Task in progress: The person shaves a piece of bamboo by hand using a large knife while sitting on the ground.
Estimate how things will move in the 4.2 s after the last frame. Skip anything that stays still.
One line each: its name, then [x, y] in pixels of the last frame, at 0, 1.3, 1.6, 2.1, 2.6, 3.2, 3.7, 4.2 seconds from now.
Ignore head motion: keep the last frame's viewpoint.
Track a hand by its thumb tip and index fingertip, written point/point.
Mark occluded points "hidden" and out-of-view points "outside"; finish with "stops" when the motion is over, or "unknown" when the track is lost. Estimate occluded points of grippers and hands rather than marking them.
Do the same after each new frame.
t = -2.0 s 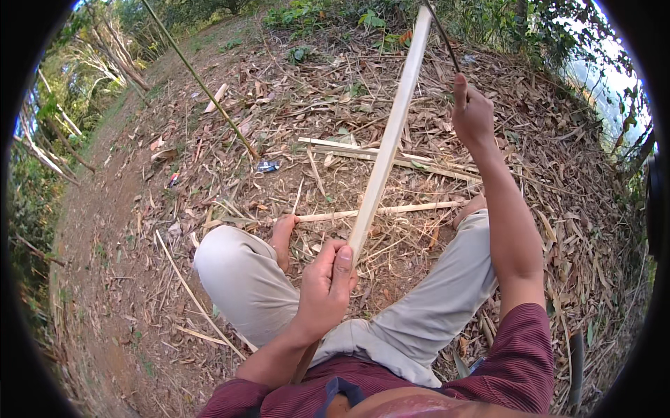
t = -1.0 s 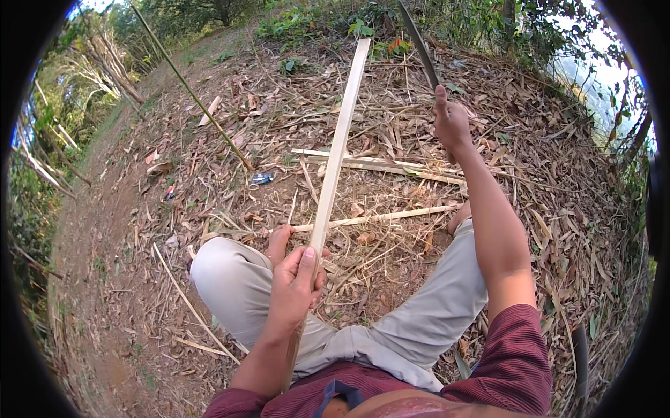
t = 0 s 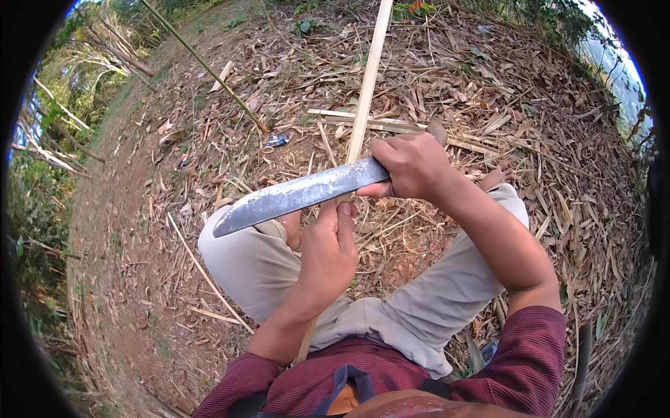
large knife with wooden handle: [333, 183] [371, 128] [472, 48] [438, 117] [423, 157] [417, 163] [391, 107] [372, 129]
long pale bamboo strip: [353, 159] [357, 174] [374, 180] [253, 141] [255, 76] [263, 84] [279, 78] [291, 81]
left hand: [347, 203]/[353, 202] [347, 224]/[354, 233] [339, 268]/[342, 279] [249, 133]/[271, 151] [248, 70]/[264, 70] [258, 74]/[267, 72] [267, 65]/[277, 59] [279, 65]/[286, 59]
right hand: [356, 188]/[392, 159] [384, 141]/[421, 136] [476, 61]/[488, 92] [436, 124]/[468, 134] [421, 161]/[453, 161] [418, 166]/[447, 161] [373, 110]/[390, 132] [340, 149]/[357, 156]

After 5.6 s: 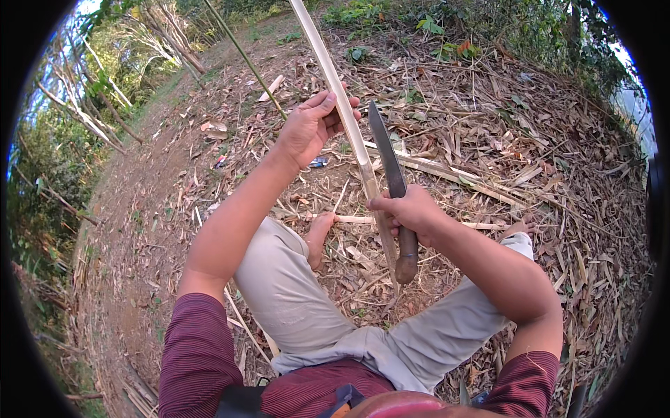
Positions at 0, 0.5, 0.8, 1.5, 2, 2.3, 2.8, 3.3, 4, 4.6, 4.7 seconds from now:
large knife with wooden handle: [396, 183] [392, 189] [394, 191] [391, 195] [386, 199] [385, 203] [383, 206] [381, 212] [378, 214] [403, 158] [427, 125]
long pale bamboo strip: [347, 115] [345, 125] [338, 128] [344, 120] [339, 101] [342, 99] [341, 105] [318, 113] [315, 123] [298, 101] [287, 100]
left hand: [331, 93]/[345, 86] [336, 93]/[345, 90] [340, 98]/[336, 95] [344, 102]/[342, 104] [340, 100]/[340, 106] [338, 101]/[341, 106] [339, 99]/[340, 103] [299, 75]/[330, 91] [279, 77]/[310, 90] [273, 75]/[300, 83] [277, 95]/[291, 111]
right hand: [369, 206]/[378, 208] [363, 208]/[378, 215] [365, 204]/[386, 212] [368, 211]/[383, 217] [367, 216]/[376, 220] [367, 218]/[373, 224] [367, 221]/[372, 227] [365, 224]/[370, 232] [355, 233]/[371, 241] [387, 184]/[400, 186] [416, 155]/[429, 156]

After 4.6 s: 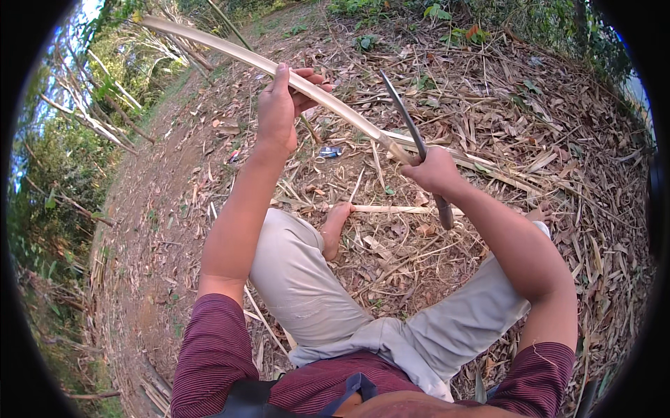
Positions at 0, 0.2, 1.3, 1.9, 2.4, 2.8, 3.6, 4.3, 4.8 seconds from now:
large knife with wooden handle: [419, 144] [442, 110] [437, 81] [343, 180] [373, 172] [381, 225] [447, 88] [425, 171] [399, 167]
long pale bamboo strip: [309, 90] [298, 90] [316, 89] [381, 144] [398, 181] [399, 177] [427, 178] [432, 175] [399, 167]
left hand: [282, 65]/[310, 72] [287, 85]/[302, 101] [311, 95]/[313, 116] [376, 165]/[389, 169] [393, 205]/[401, 221] [399, 206]/[400, 205] [405, 227]/[414, 244] [405, 247]/[409, 264] [391, 217]/[397, 232]
right hand: [404, 171]/[416, 173] [432, 141]/[445, 142] [455, 106]/[466, 81] [395, 174]/[404, 164] [420, 174]/[426, 171] [427, 186]/[431, 183] [471, 131]/[478, 133] [469, 156]/[469, 150] [438, 174]/[444, 170]

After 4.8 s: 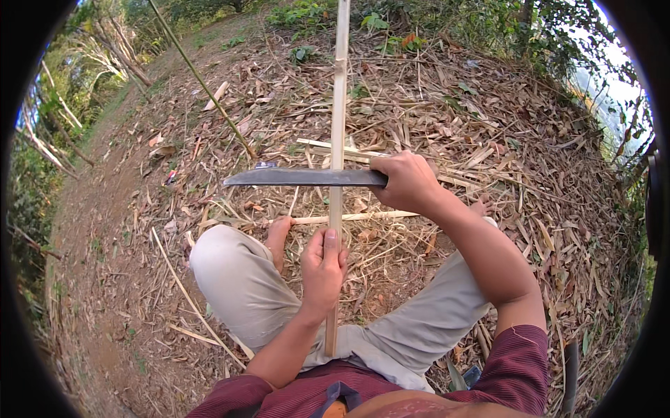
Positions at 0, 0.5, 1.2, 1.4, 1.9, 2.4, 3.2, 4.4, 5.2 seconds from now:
large knife with wooden handle: [335, 178] [328, 183] [407, 128] [421, 116] [421, 97] [287, 223] [296, 235] [439, 105] [381, 139]
long pale bamboo strip: [336, 178] [190, 158] [173, 155] [187, 161] [270, 194] [327, 197] [310, 195] [339, 176] [337, 206]
left hand: [332, 227]/[340, 241] [250, 175]/[259, 175] [125, 190]/[86, 143] [122, 211]/[99, 180] [244, 221]/[259, 241] [306, 206]/[325, 215] [311, 236]/[310, 232] [303, 232]/[327, 239] [338, 225]/[330, 218]
right hand: [375, 181]/[381, 176] [323, 219]/[326, 221] [382, 145]/[383, 152] [395, 132]/[395, 138] [400, 130]/[385, 132] [323, 245]/[355, 215] [328, 239]/[366, 192] [450, 100]/[437, 139] [347, 160]/[348, 170]

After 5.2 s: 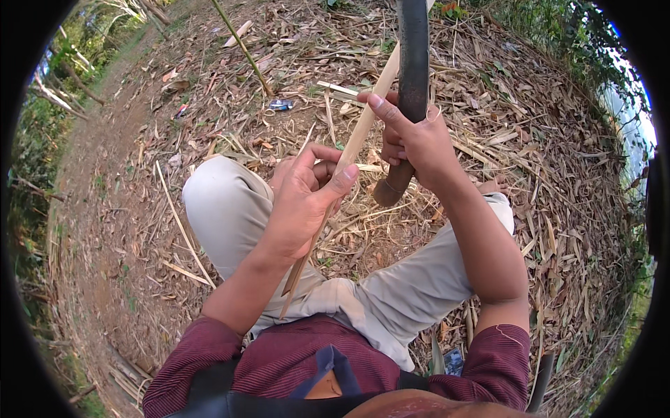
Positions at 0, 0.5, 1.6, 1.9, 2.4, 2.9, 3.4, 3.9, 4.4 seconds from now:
large knife with wooden handle: [414, 84] [418, 85] [304, 169] [302, 187] [307, 183] [401, 58] [424, 52] [488, 54] [500, 58]
long pale bamboo strip: [354, 146] [355, 155] [325, 137] [325, 141] [326, 144] [324, 155] [344, 144] [355, 174] [347, 172]
left hand: [353, 167]/[344, 159] [333, 166]/[345, 201] [308, 159]/[330, 178] [312, 171]/[324, 194] [306, 181]/[315, 209] [301, 189]/[312, 223] [298, 222]/[301, 250] [275, 261]/[273, 285] [271, 265]/[273, 285]
right hand: [373, 98]/[371, 111] [389, 92]/[381, 120] [342, 173]/[383, 144] [342, 178]/[381, 149] [344, 194]/[383, 157] [407, 99]/[424, 120] [433, 80]/[443, 102] [490, 71]/[490, 89] [496, 63]/[480, 92]

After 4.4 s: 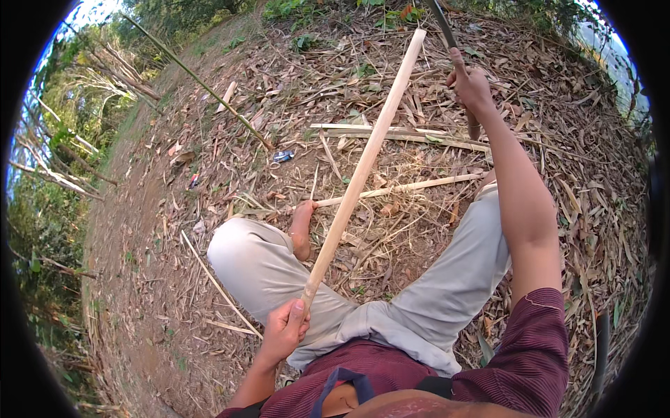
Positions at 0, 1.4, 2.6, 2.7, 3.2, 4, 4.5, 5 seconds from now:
large knife with wooden handle: [452, 47] [323, 158] [321, 164] [331, 157] [426, 47] [382, 57] [306, 215] [307, 230]
long pale bamboo strip: [348, 204] [332, 183] [312, 170] [317, 171] [337, 197] [322, 200] [307, 196] [311, 193]
left hand: [300, 302]/[306, 320] [322, 197]/[336, 220] [300, 210]/[322, 218] [293, 216]/[314, 234] [297, 284]/[305, 305] [305, 253]/[322, 252] [301, 219]/[306, 208] [302, 223]/[301, 200]
right hand: [450, 53]/[448, 87] [346, 171]/[383, 164] [351, 184]/[385, 153] [360, 156]/[395, 131] [426, 54]/[440, 85] [400, 78]/[418, 110] [329, 230]/[359, 204] [336, 238]/[360, 193]

